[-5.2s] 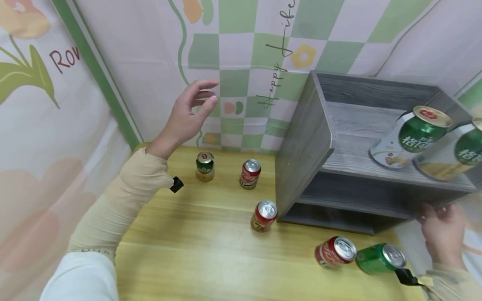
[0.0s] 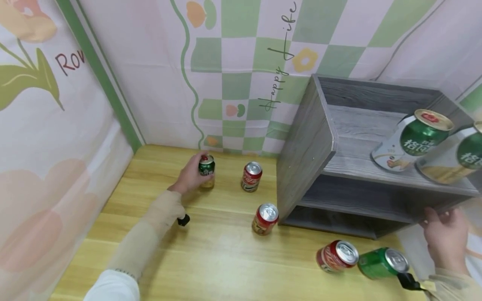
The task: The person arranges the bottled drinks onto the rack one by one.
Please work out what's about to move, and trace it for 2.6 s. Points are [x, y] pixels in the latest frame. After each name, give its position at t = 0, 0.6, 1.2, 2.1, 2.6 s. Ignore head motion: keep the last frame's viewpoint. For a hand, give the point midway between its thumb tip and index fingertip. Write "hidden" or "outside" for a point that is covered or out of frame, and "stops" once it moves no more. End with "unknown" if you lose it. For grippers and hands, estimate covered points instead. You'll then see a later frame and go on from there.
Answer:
green and gold can: [206, 171] [208, 164] [212, 151] [231, 123] [259, 110]
left hand: [221, 164] [224, 156] [229, 143] [252, 112] [280, 102]

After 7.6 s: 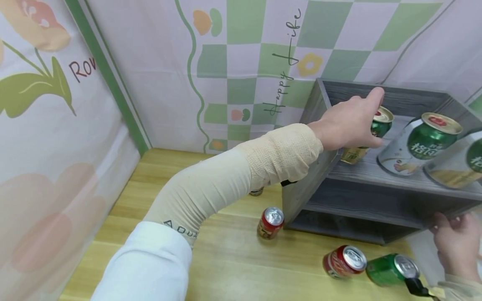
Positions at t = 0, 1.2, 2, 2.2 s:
left hand: [393, 127] [393, 122] [397, 101] unknown

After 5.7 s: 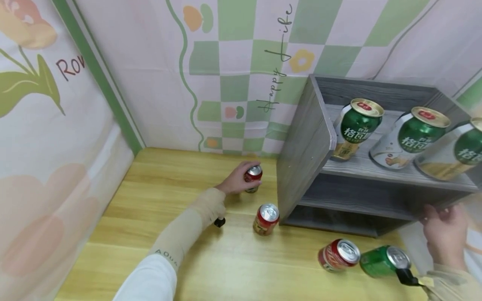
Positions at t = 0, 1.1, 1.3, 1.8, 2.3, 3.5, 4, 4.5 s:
red cola can: [252, 178] [253, 178] [253, 179] [252, 179] [250, 179] [244, 181] [242, 190] [252, 195]
left hand: [270, 173] [268, 175] [268, 175] [267, 176] [265, 176] [259, 177] [259, 187] [268, 195]

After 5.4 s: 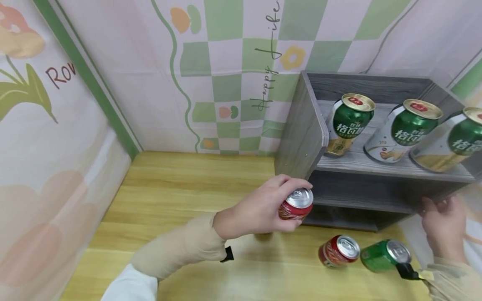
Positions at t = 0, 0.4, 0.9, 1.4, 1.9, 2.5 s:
red cola can: [294, 207] [325, 216] [361, 216] [376, 210] [378, 202] [382, 199]
left hand: [315, 205] [344, 215] [379, 216] [395, 209] [396, 202] [399, 199]

